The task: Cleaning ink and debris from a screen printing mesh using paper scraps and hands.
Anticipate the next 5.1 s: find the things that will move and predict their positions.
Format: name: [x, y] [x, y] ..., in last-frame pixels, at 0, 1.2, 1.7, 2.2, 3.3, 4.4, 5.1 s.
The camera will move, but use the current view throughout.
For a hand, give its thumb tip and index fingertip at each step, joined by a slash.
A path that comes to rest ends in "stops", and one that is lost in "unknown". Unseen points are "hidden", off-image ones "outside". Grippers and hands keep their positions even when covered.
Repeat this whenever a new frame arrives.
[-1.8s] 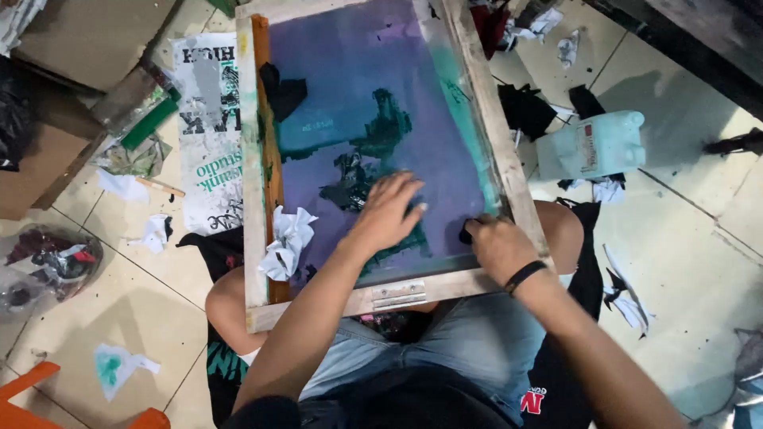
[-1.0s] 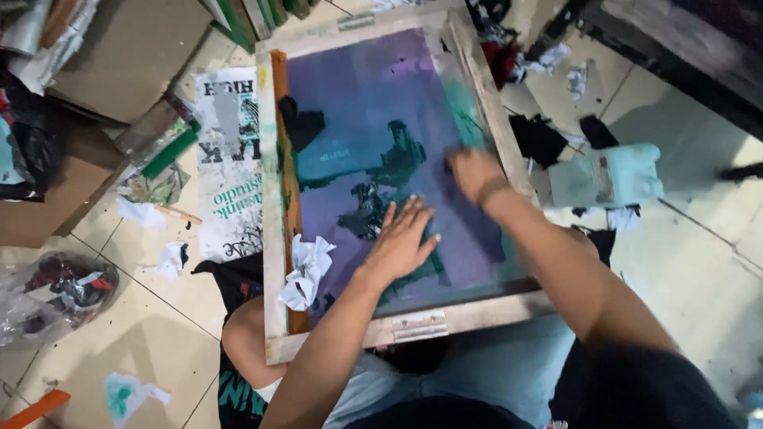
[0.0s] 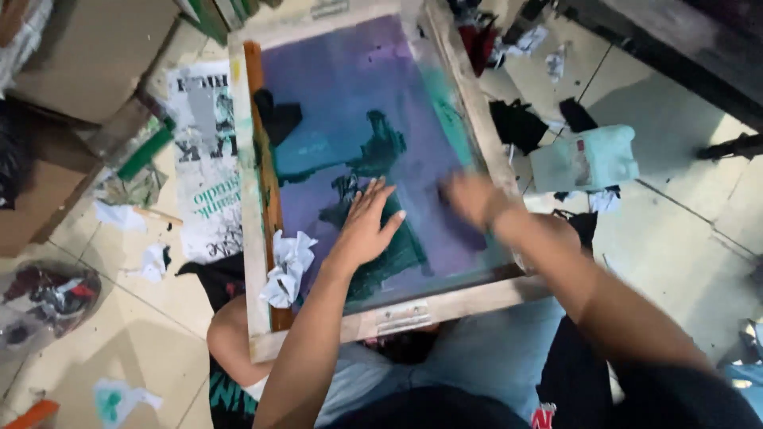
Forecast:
small black cloth rag: [445, 193] [448, 216] [437, 131] [459, 202] [430, 121] [429, 111] [428, 169]
left hand: [403, 213]/[396, 189] [440, 241]/[440, 205] [422, 229]/[415, 194] [431, 235]/[425, 198] [435, 247]/[428, 207] [403, 222]/[392, 192] [391, 217]/[385, 190]
right hand: [442, 178]/[448, 196] [453, 225]/[450, 219] [451, 129]/[458, 136] [466, 209]/[463, 211] [445, 123]/[449, 127] [435, 111]/[431, 108] [433, 174]/[430, 172]

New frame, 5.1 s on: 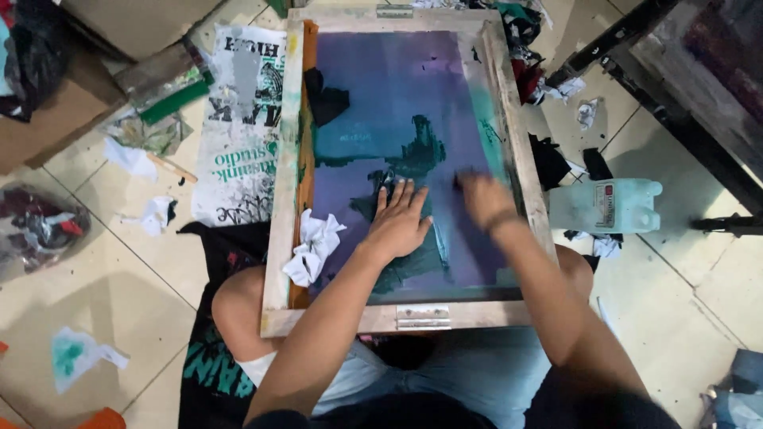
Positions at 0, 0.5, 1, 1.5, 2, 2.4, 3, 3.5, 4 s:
small black cloth rag: [460, 181] [462, 141] [464, 200] [441, 125] [461, 220] [431, 118] [461, 210] [440, 139] [459, 208]
left hand: [429, 217]/[425, 190] [432, 224]/[427, 192] [465, 233]/[460, 205] [458, 227]/[452, 199] [461, 230]/[453, 203] [457, 225]/[447, 198] [466, 235]/[455, 205] [453, 226]/[441, 201] [477, 258]/[467, 215]
right hand: [465, 187]/[460, 185] [467, 144]/[461, 136] [469, 207]/[461, 201] [448, 129]/[446, 131] [465, 229]/[460, 231] [439, 127]/[432, 124] [466, 213]/[458, 214] [447, 143]/[446, 145] [460, 219]/[451, 218]

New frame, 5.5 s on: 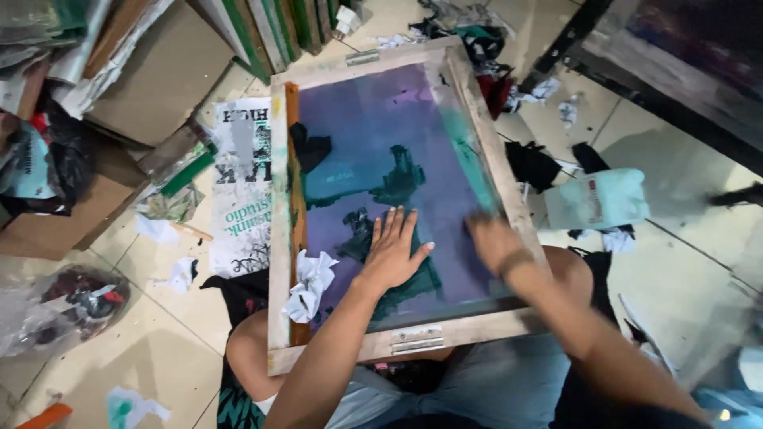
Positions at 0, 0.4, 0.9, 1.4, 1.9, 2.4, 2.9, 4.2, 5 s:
small black cloth rag: [472, 223] [462, 193] [460, 193] [456, 184] [465, 200] [443, 210] [439, 186] [443, 227] [422, 196]
left hand: [430, 243]/[416, 212] [432, 242]/[417, 213] [423, 239]/[408, 210] [424, 239]/[410, 211] [422, 238]/[407, 208] [425, 239]/[412, 211] [421, 239]/[406, 212] [403, 234]/[400, 209] [413, 239]/[402, 214]
right hand: [473, 224]/[471, 229] [467, 202]/[467, 206] [466, 195]/[466, 200] [462, 186]/[464, 186] [476, 205]/[478, 205] [444, 209]/[448, 213] [438, 187]/[437, 187] [443, 233]/[436, 231] [426, 203]/[423, 202]

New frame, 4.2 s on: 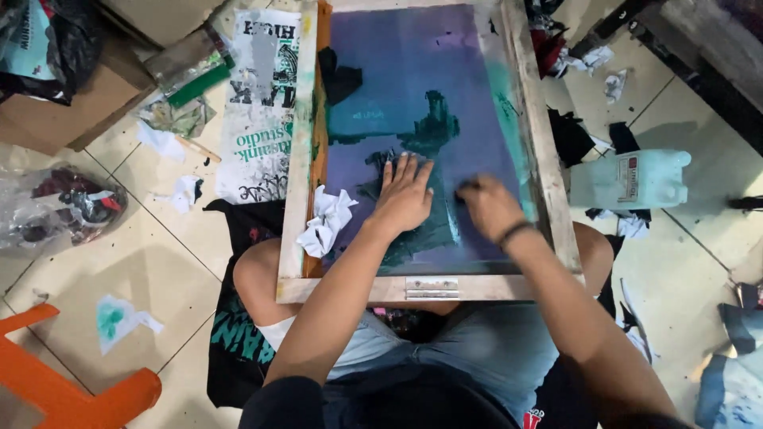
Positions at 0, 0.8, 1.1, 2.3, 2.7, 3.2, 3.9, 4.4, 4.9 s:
small black cloth rag: [465, 191] [448, 156] [443, 163] [447, 168] [455, 165] [416, 153] [465, 141] [443, 148] [443, 163]
left hand: [430, 189]/[429, 164] [439, 195]/[430, 169] [429, 185]/[421, 162] [412, 177]/[406, 156] [411, 175]/[407, 152] [409, 179]/[407, 153] [423, 184]/[428, 161] [429, 183]/[425, 161] [418, 179]/[412, 159]
right hand: [465, 196]/[457, 194] [450, 163]/[447, 162] [444, 165]/[439, 165] [452, 169]/[445, 166] [460, 168]/[451, 163] [414, 168]/[406, 162] [477, 146]/[471, 141] [451, 151]/[448, 150] [445, 167]/[441, 163]

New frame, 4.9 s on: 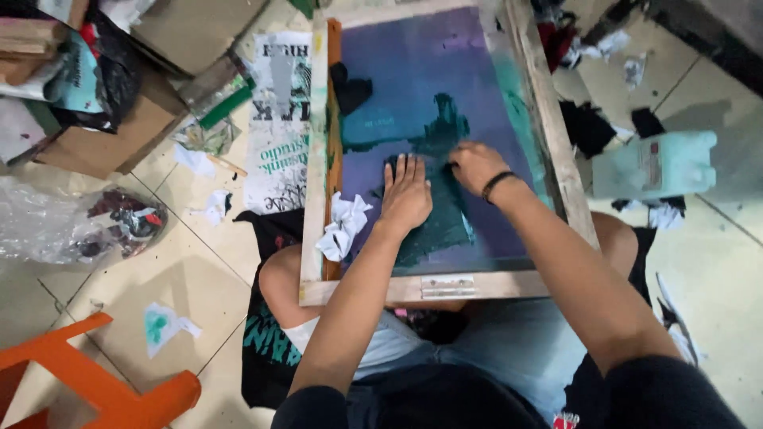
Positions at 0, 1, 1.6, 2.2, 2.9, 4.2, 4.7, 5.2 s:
small black cloth rag: [453, 163] [458, 184] [458, 157] [457, 146] [450, 152] [455, 164] [478, 232] [454, 165]
left hand: [427, 180]/[421, 160] [426, 183]/[419, 163] [426, 184]/[415, 163] [441, 186]/[444, 164] [435, 183]/[434, 159] [433, 172]/[426, 148] [433, 170]/[423, 146] [429, 167]/[417, 146]
right hand: [455, 167]/[451, 164] [462, 184]/[458, 181] [463, 159]/[463, 158] [460, 144]/[458, 144] [450, 152]/[448, 147] [459, 171]/[454, 162] [480, 241]/[474, 233] [456, 161]/[450, 156]

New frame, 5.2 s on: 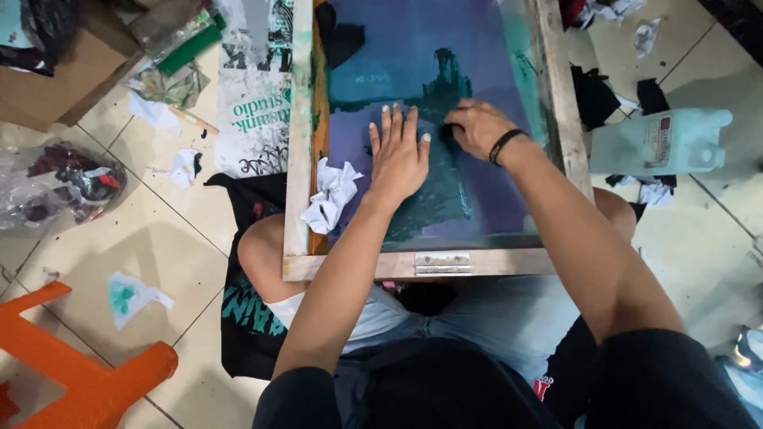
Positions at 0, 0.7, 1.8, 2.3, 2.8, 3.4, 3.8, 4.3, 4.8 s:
small black cloth rag: [449, 131] [452, 139] [440, 136] [455, 178] [449, 173] [469, 126] [457, 141] [456, 136] [451, 138]
left hand: [427, 134]/[414, 108] [420, 133]/[407, 107] [427, 154]/[431, 127] [422, 152]/[426, 123] [419, 160]/[423, 131] [431, 116]/[433, 81] [438, 139]/[444, 119] [436, 141]/[442, 131] [436, 142]/[438, 134]
right hand: [452, 127]/[446, 121] [455, 136]/[451, 130] [445, 135]/[438, 130] [458, 176]/[458, 175] [451, 175]/[446, 167] [482, 119]/[475, 104] [466, 130]/[459, 121] [473, 122]/[467, 121] [457, 132]/[460, 128]

